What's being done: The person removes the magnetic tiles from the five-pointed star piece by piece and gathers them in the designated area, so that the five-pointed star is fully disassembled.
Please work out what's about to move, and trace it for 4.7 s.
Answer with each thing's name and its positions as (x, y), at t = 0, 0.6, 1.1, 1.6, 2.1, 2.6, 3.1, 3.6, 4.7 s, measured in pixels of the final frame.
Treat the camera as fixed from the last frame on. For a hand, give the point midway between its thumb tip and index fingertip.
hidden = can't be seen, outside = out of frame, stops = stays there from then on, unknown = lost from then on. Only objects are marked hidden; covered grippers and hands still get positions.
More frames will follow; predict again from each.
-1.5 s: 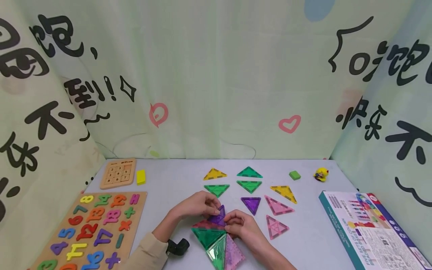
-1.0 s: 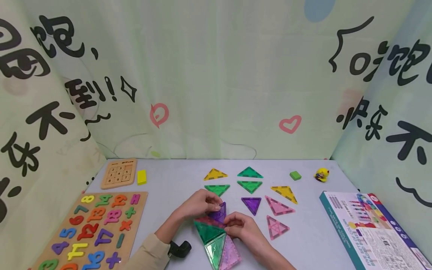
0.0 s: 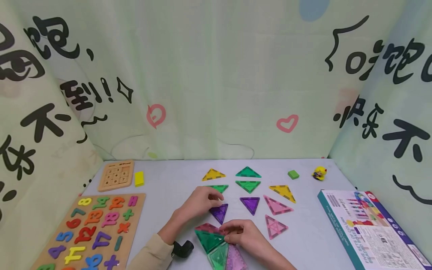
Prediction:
pink triangular magnetic tile: (208, 228) (207, 231) (207, 231) (201, 219) (182, 187) (180, 182) stops
left hand: (228, 201) (213, 223) (215, 220) (207, 207) (187, 179) (186, 174) (205, 211) (210, 229) (208, 226)

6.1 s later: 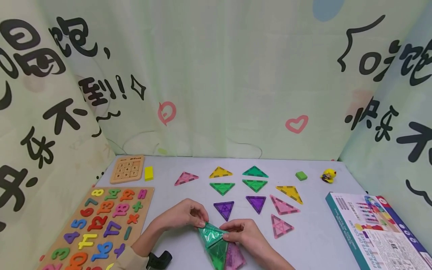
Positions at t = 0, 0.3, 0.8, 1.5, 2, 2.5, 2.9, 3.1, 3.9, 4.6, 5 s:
teal-green right triangle tile: (210, 236) (210, 235) (202, 227) (192, 193) stops
teal-green equilateral triangle tile: (214, 231) (214, 231) (215, 229) (210, 235) (210, 235) (211, 237) (210, 237) (205, 229) (199, 213) stops
light green right triangle tile: (218, 254) (217, 253) (218, 252) (217, 253) (217, 253) (217, 255) (217, 255) (216, 254) (215, 253) (218, 242) (216, 242)
left hand: (213, 221) (212, 220) (204, 213) (193, 188) (198, 192) (215, 224) (215, 223) (211, 218) (202, 207) (220, 231) (220, 230)
right hand: (226, 229) (226, 228) (228, 228) (227, 230) (227, 229) (228, 229) (226, 228) (226, 228) (227, 231) (233, 221) (229, 225)

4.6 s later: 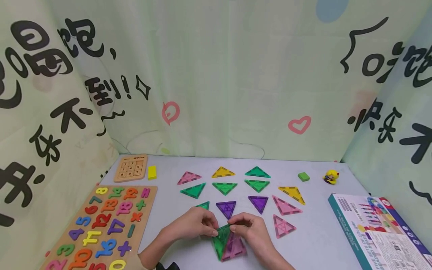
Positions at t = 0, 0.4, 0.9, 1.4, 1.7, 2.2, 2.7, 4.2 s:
light green right triangle tile: (221, 240) (219, 240) (207, 236) (169, 220) (161, 216) (160, 219) (160, 219) hidden
purple triangular magnetic tile: (232, 241) (229, 241) (225, 240) (224, 241) (223, 240) (223, 237) (222, 242) (223, 244)
pink triangular magnetic tile: (234, 251) (231, 251) (225, 252) (221, 253) (219, 250) (217, 245) (216, 253) (181, 227)
left hand: (223, 230) (222, 229) (211, 225) (176, 210) (168, 207) (188, 214) (223, 238) (189, 223)
right hand: (235, 220) (231, 224) (231, 227) (230, 228) (231, 227) (232, 224) (228, 227) (230, 230)

